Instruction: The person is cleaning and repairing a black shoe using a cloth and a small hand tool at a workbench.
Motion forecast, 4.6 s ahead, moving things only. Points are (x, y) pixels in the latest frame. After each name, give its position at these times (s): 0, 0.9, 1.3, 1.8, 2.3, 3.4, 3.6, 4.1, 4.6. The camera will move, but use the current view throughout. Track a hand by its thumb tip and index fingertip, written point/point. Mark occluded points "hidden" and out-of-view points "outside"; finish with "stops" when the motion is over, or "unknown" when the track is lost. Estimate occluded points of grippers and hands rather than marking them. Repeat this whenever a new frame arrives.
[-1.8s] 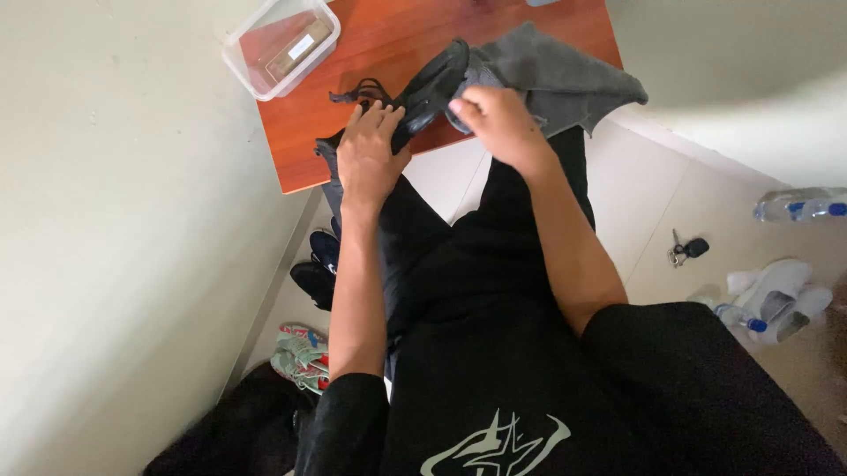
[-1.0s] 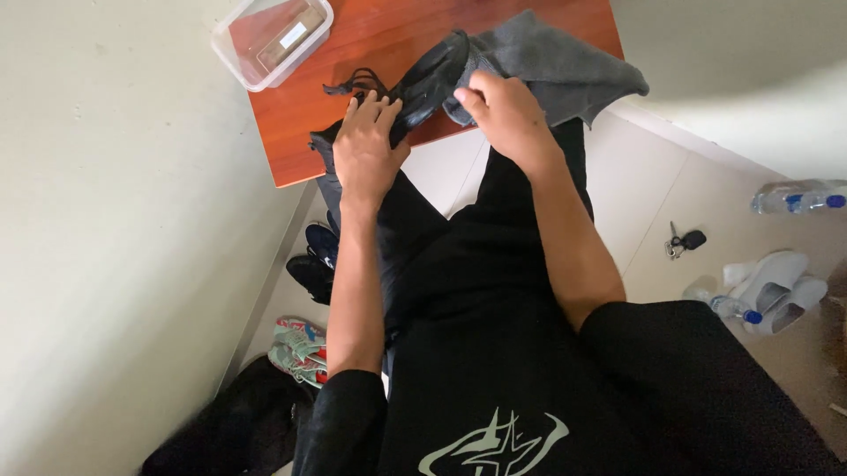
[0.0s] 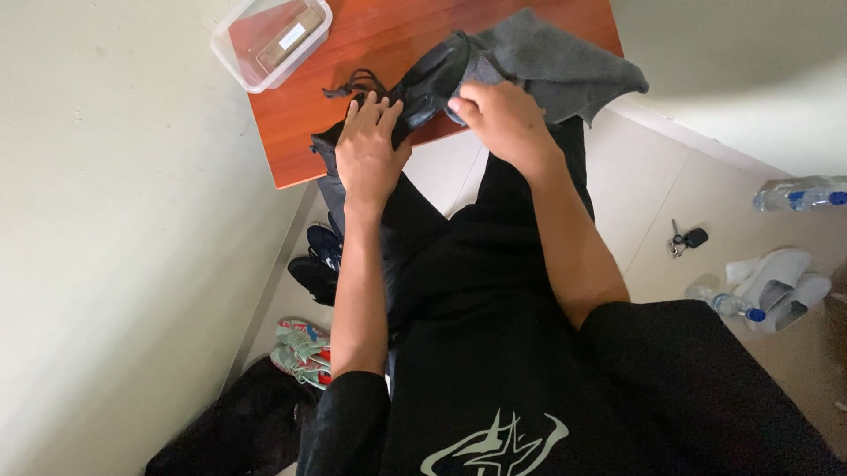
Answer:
thin black cleaning brush: (492, 104) (510, 104) (515, 101) (517, 90) (500, 86) (499, 93) (485, 106) stops
right hand: (455, 99)/(483, 118) (465, 90)/(485, 114) (475, 80)/(487, 102) (481, 71)/(501, 97) (471, 69)/(491, 92) (470, 79)/(491, 100) (456, 97)/(483, 114) (449, 107)/(471, 118) (448, 99)/(467, 114)

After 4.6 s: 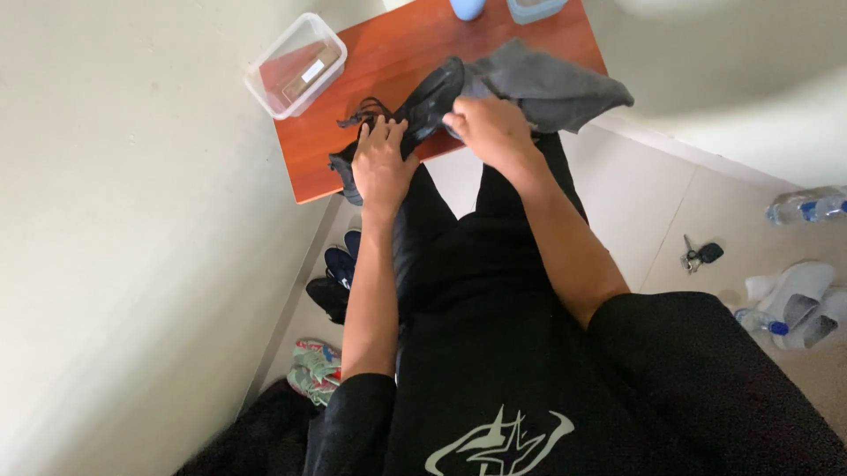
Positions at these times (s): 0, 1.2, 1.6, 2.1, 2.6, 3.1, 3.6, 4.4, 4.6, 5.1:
thin black cleaning brush: (482, 124) (493, 124) (489, 124) (488, 96) (499, 100) (508, 107) (505, 114) (507, 102) (497, 110) (497, 100)
left hand: (408, 155)/(402, 123) (402, 155)/(409, 131) (406, 158)/(406, 138) (403, 150)/(396, 146) (407, 157)/(403, 145) (408, 158)/(408, 141) stops
right hand: (450, 116)/(468, 129) (460, 118)/(484, 136) (464, 122)/(483, 135) (460, 91)/(479, 108) (475, 92)/(496, 112) (472, 98)/(494, 117) (469, 110)/(491, 128) (481, 91)/(503, 112) (469, 101)/(487, 116) (472, 91)/(490, 111)

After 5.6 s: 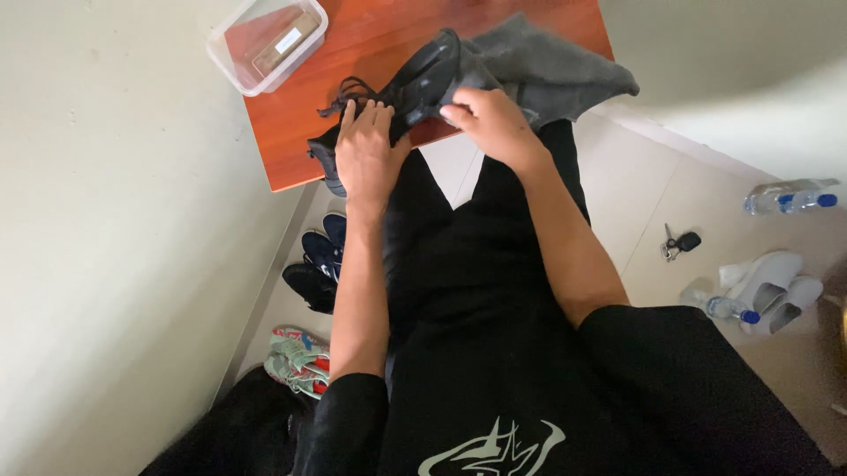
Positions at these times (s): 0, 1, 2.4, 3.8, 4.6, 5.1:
thin black cleaning brush: (478, 114) (498, 78) (512, 54) (502, 45) (501, 51) (503, 64)
left hand: (403, 132)/(391, 118) (401, 141)/(395, 120) (398, 142)/(398, 124) (391, 132)/(383, 119) (388, 126)/(369, 125) (391, 133)/(384, 126)
right hand: (446, 110)/(474, 120) (479, 69)/(489, 93) (451, 87)/(484, 102) (447, 54)/(467, 69) (448, 48)/(469, 69) (450, 72)/(469, 84)

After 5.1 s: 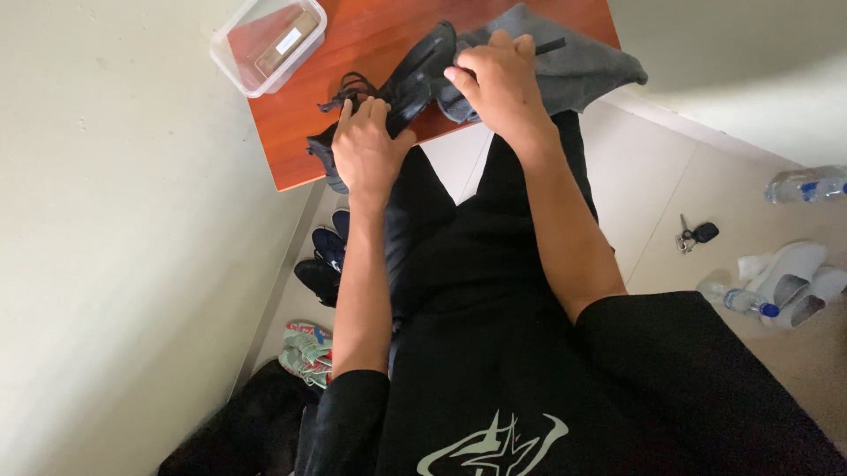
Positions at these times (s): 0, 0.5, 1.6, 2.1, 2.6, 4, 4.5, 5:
thin black cleaning brush: (503, 59) (524, 61) (502, 92) (486, 102) (499, 78) (491, 77) (486, 94) (480, 109)
right hand: (449, 69)/(469, 81) (463, 54)/(484, 73) (456, 87)/(483, 109) (454, 97)/(478, 111) (474, 70)/(490, 93) (466, 68)/(485, 90) (458, 88)/(480, 110) (454, 105)/(483, 113)

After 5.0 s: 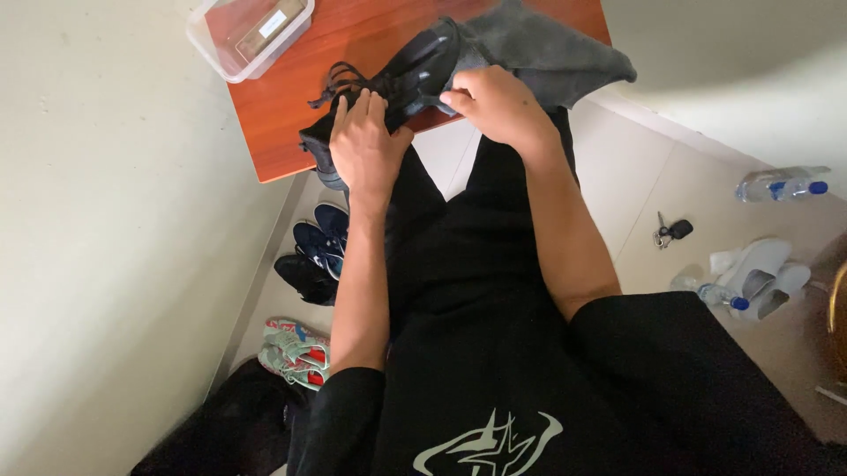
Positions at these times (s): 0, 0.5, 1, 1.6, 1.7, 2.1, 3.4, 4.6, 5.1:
thin black cleaning brush: (475, 100) (493, 80) (503, 60) (491, 75) (496, 60) (477, 63) (485, 75) (478, 71) (475, 72)
right hand: (449, 96)/(478, 105) (464, 69)/(492, 88) (481, 51)/(502, 75) (461, 66)/(491, 88) (474, 49)/(495, 77) (443, 77)/(468, 62) (460, 65)/(484, 92) (454, 70)/(475, 85) (452, 74)/(485, 88)

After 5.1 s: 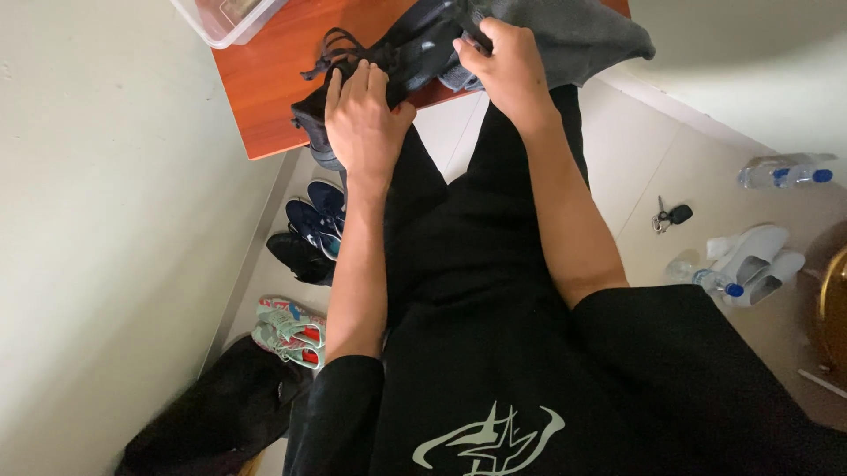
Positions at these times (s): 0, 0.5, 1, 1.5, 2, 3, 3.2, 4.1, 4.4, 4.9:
black lace-up shoe: (385, 71) (384, 70) (380, 69) (371, 66) (364, 56) (383, 71) stops
thin black cleaning brush: (484, 42) (483, 40) (502, 40) (467, 77) (461, 76) (492, 82) (484, 92) (496, 80) (481, 97) (476, 75)
left hand: (390, 107)/(380, 83) (389, 105)/(381, 90) (382, 104)/(375, 101) (381, 93)/(358, 91) (371, 71)/(358, 59) (386, 102)/(372, 102) stops
right hand: (459, 43)/(494, 61) (460, 40)/(491, 57) (481, 24)/(503, 58) (438, 68)/(473, 87) (434, 70)/(465, 91) (438, 61)/(470, 94) (434, 74)/(464, 101) (458, 52)/(477, 69) (433, 77)/(457, 91) (442, 66)/(477, 88)

